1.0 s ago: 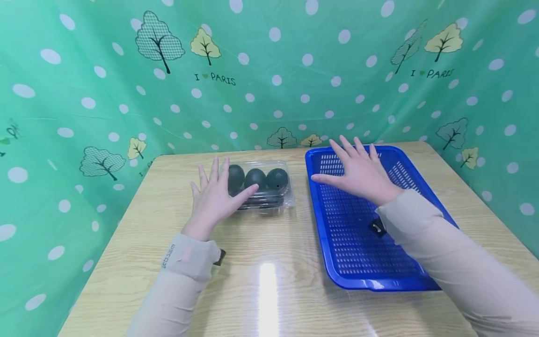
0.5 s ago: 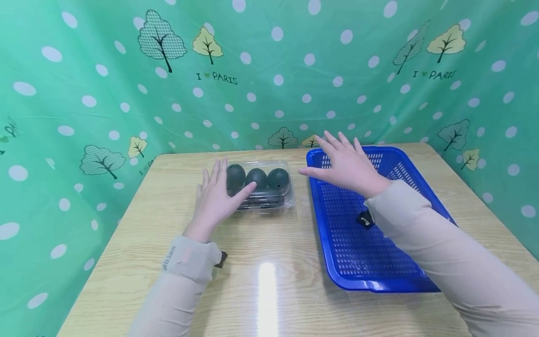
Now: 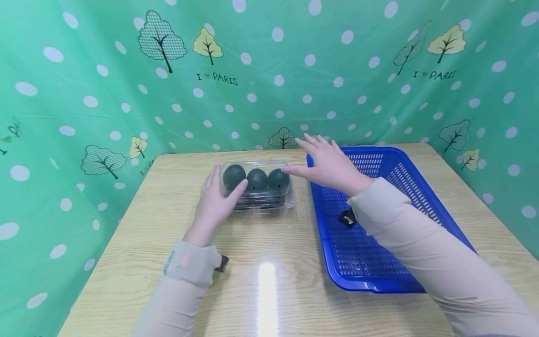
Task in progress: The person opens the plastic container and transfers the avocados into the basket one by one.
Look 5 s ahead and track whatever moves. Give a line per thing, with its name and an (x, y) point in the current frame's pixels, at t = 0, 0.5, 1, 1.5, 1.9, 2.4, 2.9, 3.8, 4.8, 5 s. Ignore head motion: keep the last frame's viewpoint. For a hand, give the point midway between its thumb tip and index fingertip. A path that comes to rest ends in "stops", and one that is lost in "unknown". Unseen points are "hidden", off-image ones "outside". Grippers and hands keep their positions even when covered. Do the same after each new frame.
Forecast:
left hand: (226, 172) (218, 177) (217, 182) (215, 186) (214, 189) (215, 193) (215, 195) (218, 201) stops
right hand: (287, 153) (275, 159) (265, 166) (255, 175) (249, 180) (246, 183) (245, 187) (241, 199) (247, 206) (248, 206)

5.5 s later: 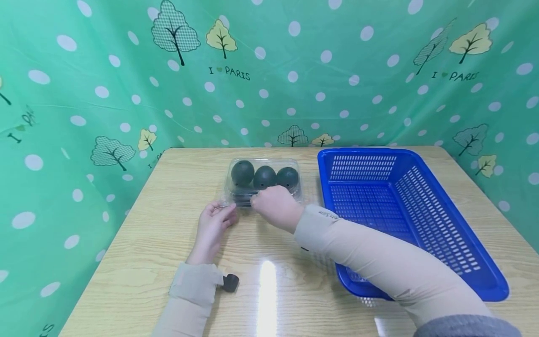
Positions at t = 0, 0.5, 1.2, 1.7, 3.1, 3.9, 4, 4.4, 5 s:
right hand: (259, 208) (254, 213) (252, 198) (261, 192) (282, 148) (298, 128) (299, 126) stops

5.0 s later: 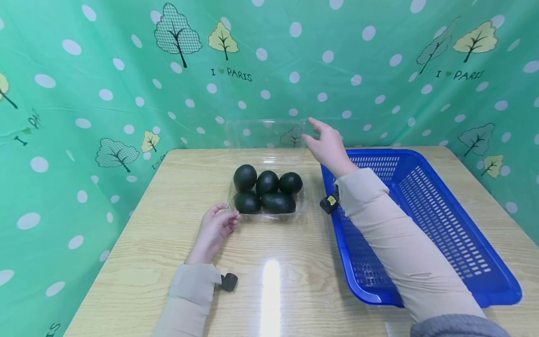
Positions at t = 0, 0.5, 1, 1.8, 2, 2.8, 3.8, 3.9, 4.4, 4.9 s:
right hand: (303, 125) (297, 129) (307, 141) (291, 152) (285, 161) (273, 183) (283, 186) stops

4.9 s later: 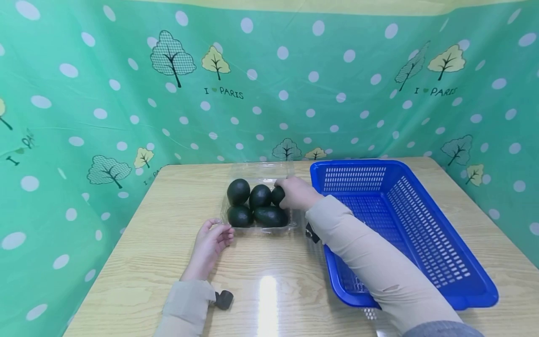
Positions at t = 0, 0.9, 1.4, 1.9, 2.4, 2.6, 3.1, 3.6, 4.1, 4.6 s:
dark green avocado: (280, 196) (280, 194) (281, 193) (280, 193) (280, 191) (280, 190) (279, 187) (278, 184) (277, 178) (278, 175)
right hand: (275, 196) (274, 193) (274, 192) (273, 191) (273, 189) (272, 189) (272, 186) (271, 181) (272, 173) (273, 170)

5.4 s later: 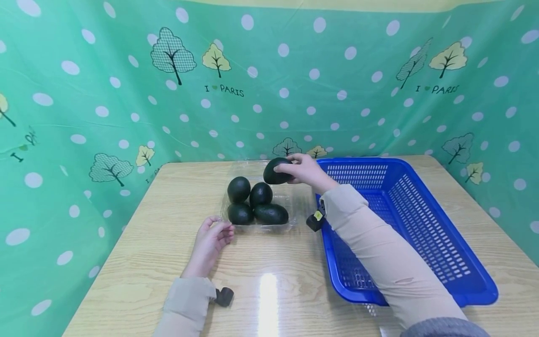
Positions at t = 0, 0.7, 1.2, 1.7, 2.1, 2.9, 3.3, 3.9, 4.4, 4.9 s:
dark green avocado: (279, 170) (280, 166) (285, 165) (295, 166) (304, 167) (317, 168) (329, 169) (342, 173) (344, 182) (346, 190)
right hand: (278, 164) (280, 160) (287, 159) (295, 159) (303, 162) (318, 163) (330, 165) (344, 169) (343, 180) (343, 188)

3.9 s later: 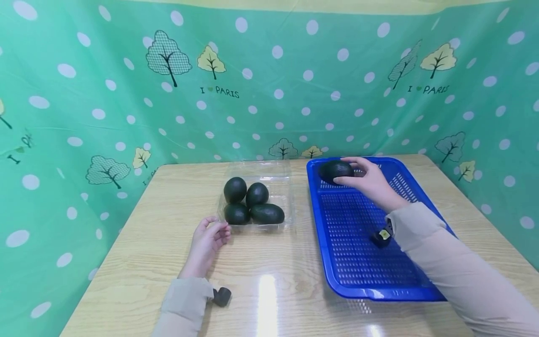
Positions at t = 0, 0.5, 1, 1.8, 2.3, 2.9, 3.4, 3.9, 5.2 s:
dark green avocado: (335, 172) (338, 181) (340, 189) (339, 195) stops
right hand: (337, 168) (337, 179) (337, 187) (336, 194) (335, 195) (337, 199) stops

